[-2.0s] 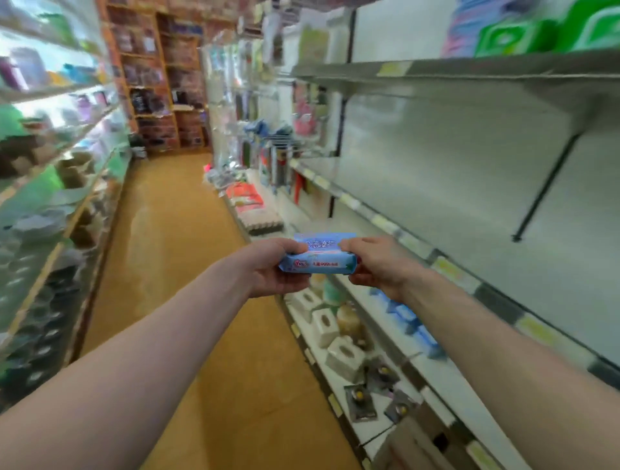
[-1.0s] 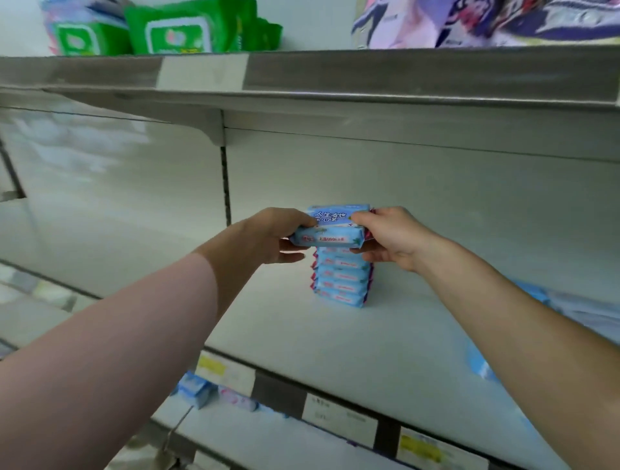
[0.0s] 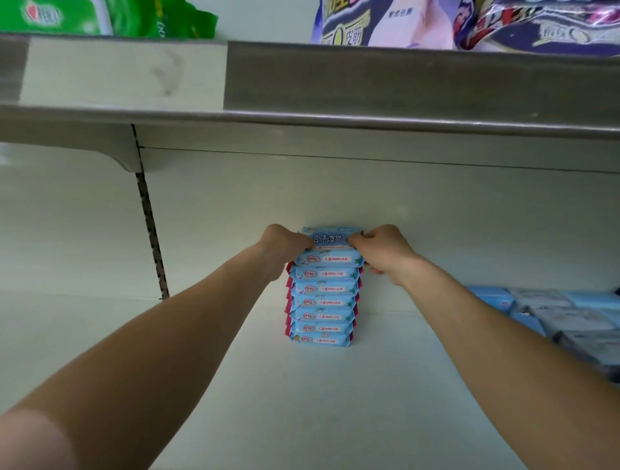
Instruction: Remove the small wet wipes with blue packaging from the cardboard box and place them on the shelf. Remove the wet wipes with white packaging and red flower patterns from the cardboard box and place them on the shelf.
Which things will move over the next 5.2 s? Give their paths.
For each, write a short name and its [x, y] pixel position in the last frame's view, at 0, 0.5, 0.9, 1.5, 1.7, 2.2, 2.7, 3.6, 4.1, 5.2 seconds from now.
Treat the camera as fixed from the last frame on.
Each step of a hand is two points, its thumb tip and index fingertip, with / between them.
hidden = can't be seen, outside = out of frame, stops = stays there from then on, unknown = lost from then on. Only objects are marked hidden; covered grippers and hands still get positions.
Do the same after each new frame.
small blue wet wipes pack: [329, 246] [343, 251] [334, 248] [338, 248] [336, 248] [334, 250] [344, 259] hidden hidden hidden
left hand: [313, 241]/[302, 249] [324, 243]/[334, 251] [316, 245]/[318, 243] [329, 246]/[330, 244] [326, 264]/[329, 248] [319, 269]/[317, 232] [222, 334]/[212, 268] unknown
right hand: [348, 237]/[354, 252] [357, 248]/[341, 265] [351, 239]/[360, 231] [339, 263]/[335, 244] [339, 263]/[334, 245] [339, 270]/[341, 243] [262, 324]/[257, 293] unknown

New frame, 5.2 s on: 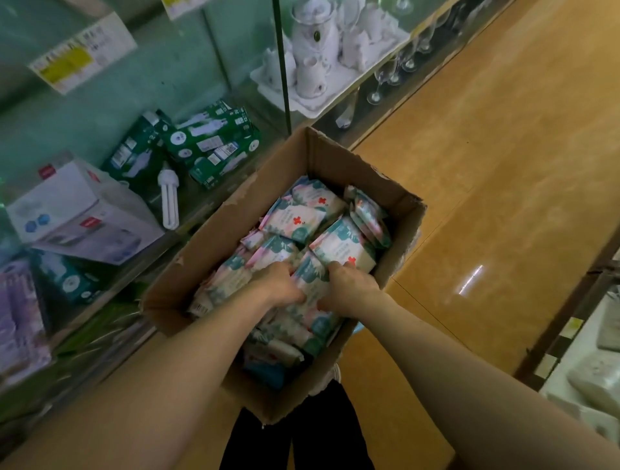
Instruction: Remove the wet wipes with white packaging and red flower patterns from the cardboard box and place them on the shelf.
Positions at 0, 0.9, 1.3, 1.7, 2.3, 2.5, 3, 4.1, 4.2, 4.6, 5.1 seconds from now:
white and teal wet wipes pack: [342, 247] [333, 241] [343, 225] [332, 207] [366, 191] [438, 176] hidden hidden hidden hidden hidden
white and teal wet wipes pack: [308, 274] [292, 272] [300, 267] [278, 247] [337, 284] [412, 306] hidden hidden hidden hidden hidden
left hand: [307, 296]/[295, 277] [274, 261]/[282, 249] [282, 245]/[288, 238] [288, 201]/[296, 221] [385, 201]/[381, 235] [494, 256]/[460, 288] unknown
right hand: [322, 297]/[328, 273] [340, 247]/[347, 236] [345, 228]/[342, 233] [335, 224]/[330, 226] [380, 197]/[368, 215] [522, 205]/[484, 215] unknown

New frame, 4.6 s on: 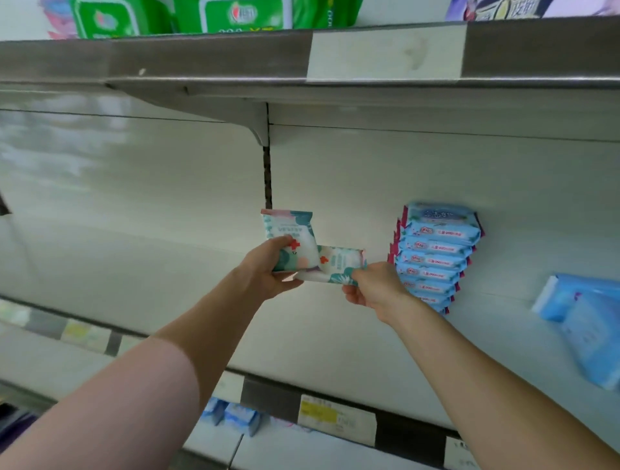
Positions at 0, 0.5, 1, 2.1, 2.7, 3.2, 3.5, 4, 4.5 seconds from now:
white and teal wet wipes pack: [334, 265] [343, 276] [336, 280] [323, 285] stops
white and teal wet wipes pack: [292, 240] [314, 253] [310, 255] [338, 274] [340, 275] [336, 275] [326, 272] [348, 288] [348, 288]
left hand: [297, 244]/[293, 245] [321, 258]/[316, 258] [316, 258]/[310, 259] [324, 273]/[325, 270] [317, 286]/[336, 263] [316, 285]/[332, 261] [311, 280]/[322, 260] [271, 282]/[282, 255] [51, 432]/[66, 370]
right hand: [353, 275]/[346, 274] [362, 282]/[363, 284] [360, 279]/[362, 285] [363, 273]/[370, 273] [362, 287]/[356, 276] [356, 286]/[348, 274] [346, 283]/[339, 265] [312, 284]/[304, 276] [122, 391]/[112, 378]

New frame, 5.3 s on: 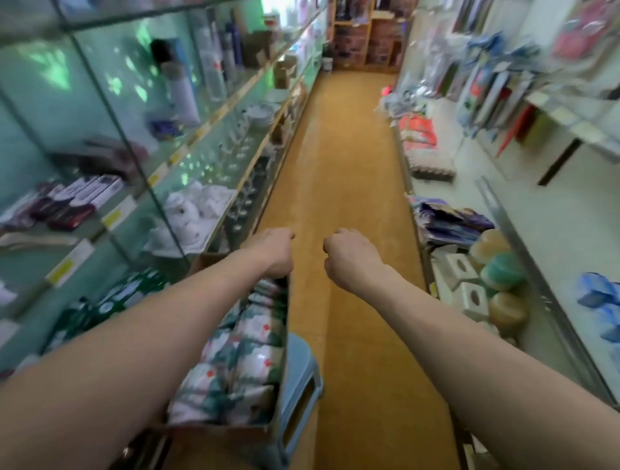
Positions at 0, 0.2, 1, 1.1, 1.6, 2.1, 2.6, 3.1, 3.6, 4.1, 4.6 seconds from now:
white and teal wet wipes pack: hidden hidden [230, 353] [229, 355] [223, 356] [203, 371] [195, 308] [302, 212] outside outside outside
white and teal wet wipes pack: hidden hidden hidden hidden [257, 372] [241, 356] [249, 311] [365, 221] outside outside hidden
left hand: [285, 258]/[294, 229] [238, 290]/[241, 268] [228, 370]/[222, 355] [228, 370]/[221, 359] [225, 353]/[222, 357] [204, 367]/[195, 370] [197, 306]/[192, 303] [306, 211]/[304, 203] outside outside outside
right hand: [334, 252]/[328, 248] [276, 281]/[276, 279] [257, 361]/[253, 341] [258, 361]/[253, 340] [224, 347]/[229, 354] [238, 393]/[237, 385] [258, 305]/[264, 309] [380, 222]/[378, 218] outside outside unknown

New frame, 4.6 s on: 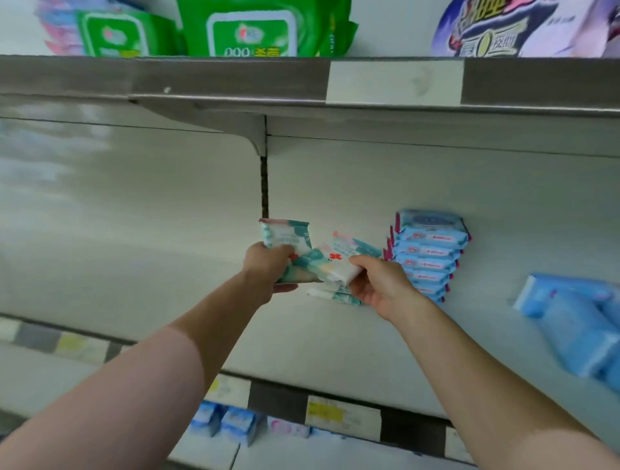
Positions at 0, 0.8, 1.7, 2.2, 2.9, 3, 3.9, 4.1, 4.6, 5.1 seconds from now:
white and teal wet wipes pack: [289, 250] [298, 246] [323, 247] [344, 263] [343, 264] [342, 263] [355, 266] stops
white and teal wet wipes pack: [340, 260] [348, 267] [345, 281] stops
left hand: [292, 252]/[288, 249] [302, 248]/[301, 247] [312, 255]/[319, 252] [324, 264]/[328, 250] [327, 278]/[330, 254] [336, 261]/[329, 254] [331, 299]/[334, 245] [328, 290]/[337, 248] [344, 259]/[333, 268] [338, 260]/[330, 273]
right hand: [348, 261]/[350, 262] [349, 272]/[348, 273] [360, 246]/[356, 261] [365, 269]/[365, 273] [357, 277]/[359, 259] [356, 277]/[359, 260] [381, 279]/[378, 256] [382, 278]/[378, 255] [382, 281]/[384, 261] [377, 295]/[382, 264]

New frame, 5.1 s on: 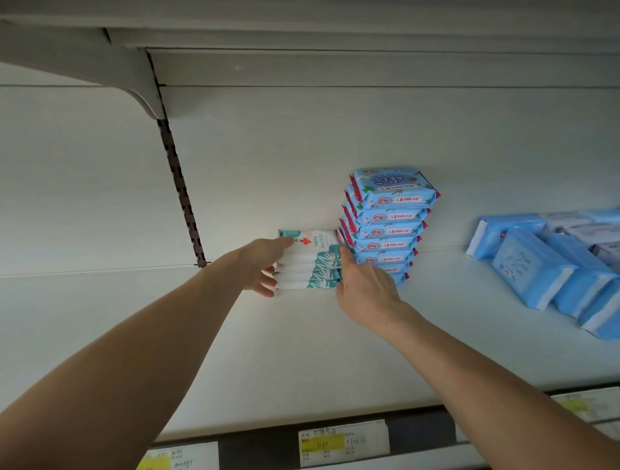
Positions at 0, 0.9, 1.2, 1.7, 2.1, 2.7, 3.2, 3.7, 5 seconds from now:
white and teal wet wipes pack: [309, 245] [302, 246] [300, 246] [296, 246] [296, 246] hidden hidden hidden hidden
left hand: [293, 243]/[284, 259] [285, 246]/[284, 259] [283, 247]/[280, 260] [267, 257]/[260, 260] [163, 391]/[142, 361] unknown
right hand: [344, 275]/[344, 237] [330, 284]/[331, 242] [332, 276]/[329, 245] [316, 256]/[310, 249] [235, 362]/[240, 370] unknown

